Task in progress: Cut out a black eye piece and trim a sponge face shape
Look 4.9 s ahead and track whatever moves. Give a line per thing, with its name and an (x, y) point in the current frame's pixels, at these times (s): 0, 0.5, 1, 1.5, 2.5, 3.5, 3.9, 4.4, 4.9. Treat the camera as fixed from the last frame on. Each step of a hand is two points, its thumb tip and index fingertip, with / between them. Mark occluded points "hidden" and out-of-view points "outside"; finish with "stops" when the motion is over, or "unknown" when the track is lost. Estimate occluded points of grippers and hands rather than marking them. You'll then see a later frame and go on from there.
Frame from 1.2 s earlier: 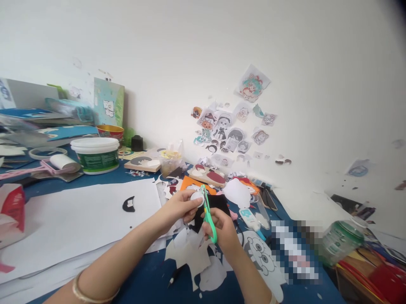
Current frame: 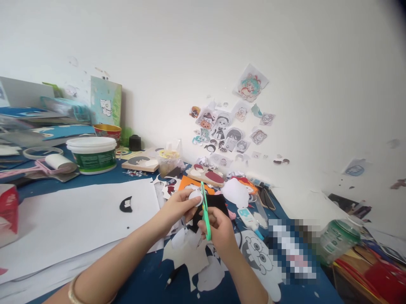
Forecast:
green scissors: (206, 212) (216, 205) (223, 205) (224, 203) (211, 211) (215, 212) (216, 214) (219, 210) (216, 214)
small white paper template: (195, 197) hidden hidden hidden hidden hidden hidden (212, 210) (210, 210)
left hand: (204, 195)/(197, 205) (198, 204)/(201, 201) (211, 217)/(211, 206) (213, 214)/(214, 209) (210, 207)/(203, 217) (209, 213)/(204, 223) stops
right hand: (198, 221)/(200, 216) (205, 213)/(209, 202) (211, 210)/(216, 198) (212, 210)/(218, 198) (205, 217)/(212, 202) (212, 218)/(210, 209) (213, 221)/(211, 212) (213, 217)/(213, 208) (212, 214)/(210, 206)

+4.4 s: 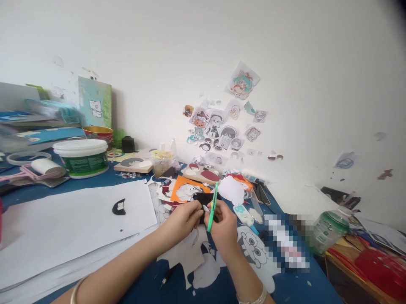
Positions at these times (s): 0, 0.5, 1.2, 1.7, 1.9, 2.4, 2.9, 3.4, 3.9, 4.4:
green scissors: (213, 209) (209, 212) (212, 208) (223, 204) (222, 202) (209, 217) (230, 224) stops
small white paper template: (206, 209) (204, 209) (204, 211) (203, 204) (201, 200) hidden hidden hidden hidden hidden
small black eye piece: hidden hidden hidden hidden hidden (198, 202) (198, 208) (202, 208) (199, 206) (205, 211)
left hand: (203, 211)/(197, 222) (202, 211)/(198, 224) (202, 214)/(196, 227) (201, 207)/(195, 220) (199, 203)/(196, 217) (196, 205)/(198, 207) (201, 213)/(199, 219) (203, 210)/(203, 213) (204, 207)/(200, 218) (205, 212)/(200, 222)
right hand: (207, 215)/(206, 207) (206, 213)/(204, 204) (206, 216)/(206, 208) (212, 206)/(216, 198) (213, 205)/(220, 193) (210, 223)/(213, 207) (204, 205)/(204, 214) (205, 210)/(205, 219) (206, 210)/(199, 206) (213, 205)/(205, 207)

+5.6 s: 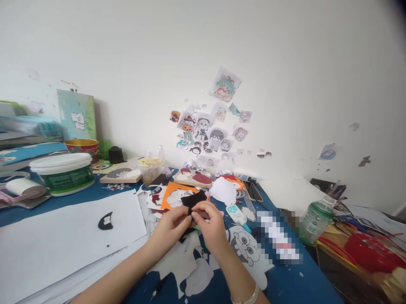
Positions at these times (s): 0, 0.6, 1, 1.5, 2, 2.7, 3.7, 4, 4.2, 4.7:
right hand: (195, 213)/(192, 211) (195, 219)/(195, 223) (195, 215)/(190, 216) (197, 215)/(192, 219) (198, 216)/(191, 220) (197, 214)/(189, 216) (198, 213)/(191, 214) (199, 211)/(193, 216) (199, 211)/(194, 217) (205, 207)/(199, 213)

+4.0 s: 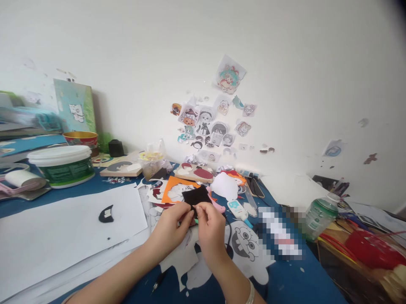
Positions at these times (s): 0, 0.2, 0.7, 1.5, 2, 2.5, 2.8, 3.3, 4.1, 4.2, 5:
green scissors: (196, 221) (196, 221) (196, 221) (203, 224) (203, 214) (205, 205) (196, 212) (194, 213) (195, 209) (196, 211) (192, 213)
small black eye piece: (193, 209) (194, 208) (195, 211) (183, 202) (180, 195) (179, 193) (185, 197) stops
left hand: (192, 211)/(188, 224) (193, 211)/(189, 224) (195, 214)/(195, 224) (182, 206)/(172, 214) (183, 197)/(185, 201) (183, 195)/(184, 202) (184, 201)/(188, 207) (186, 202)/(190, 208) (189, 200)/(190, 209) (189, 200)/(191, 207) (186, 200)/(190, 204)
right hand: (200, 206)/(194, 210) (201, 206)/(195, 211) (207, 202)/(201, 208) (213, 231)/(203, 219) (210, 227)/(205, 208) (201, 215)/(200, 201) (194, 219)/(193, 205) (192, 220)/(193, 214) (194, 216)/(193, 210) (195, 216)/(193, 207) (199, 217)/(196, 219)

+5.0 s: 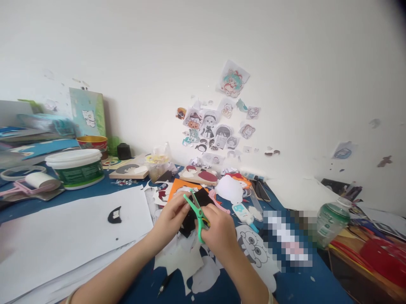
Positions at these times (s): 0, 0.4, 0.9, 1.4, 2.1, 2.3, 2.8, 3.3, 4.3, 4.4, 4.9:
green scissors: (198, 215) (198, 215) (199, 216) (200, 217) (207, 212) (200, 215) (202, 213) (211, 209) (198, 215) stops
left hand: (192, 202)/(195, 207) (192, 202)/(193, 210) (195, 206)/(198, 213) (194, 205)/(194, 215) (191, 201)/(195, 207) (191, 202)/(195, 208) (195, 209)/(192, 215) (192, 204)/(186, 214) (196, 204)/(194, 205) stops
right hand: (205, 220)/(201, 221) (206, 219)/(203, 221) (208, 222)/(205, 222) (212, 225)/(205, 223) (208, 215)/(202, 209) (207, 221)/(200, 216) (207, 222)/(204, 220) (210, 214)/(206, 204) (201, 221)/(200, 218) stops

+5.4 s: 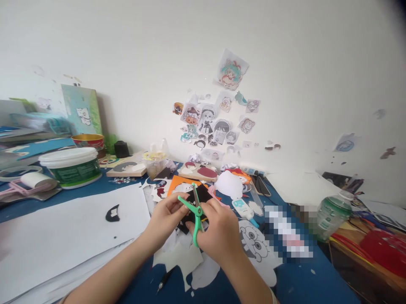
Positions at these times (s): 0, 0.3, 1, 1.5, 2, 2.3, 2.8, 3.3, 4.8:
green scissors: (197, 213) (200, 211) (198, 212) (198, 212) (196, 212) (196, 212) (197, 214) (198, 212) (215, 205)
black felt sheet: (195, 204) (195, 204) (195, 204) (195, 204) (195, 204) (195, 204) (195, 204) (195, 204) (188, 209)
left hand: (194, 204)/(192, 202) (195, 206)/(193, 204) (195, 206)/(192, 203) (193, 204)/(193, 204) (195, 203)/(196, 205) (194, 203)/(194, 206) (194, 204)/(193, 207) (195, 204)/(194, 206) (185, 199)/(182, 205)
right hand: (194, 220)/(198, 212) (195, 219)/(199, 208) (193, 221)/(199, 212) (196, 218)/(201, 215) (195, 215)/(200, 217) (190, 218)/(197, 219) (189, 222)/(196, 219) (192, 217)/(197, 218) (202, 208)/(205, 207)

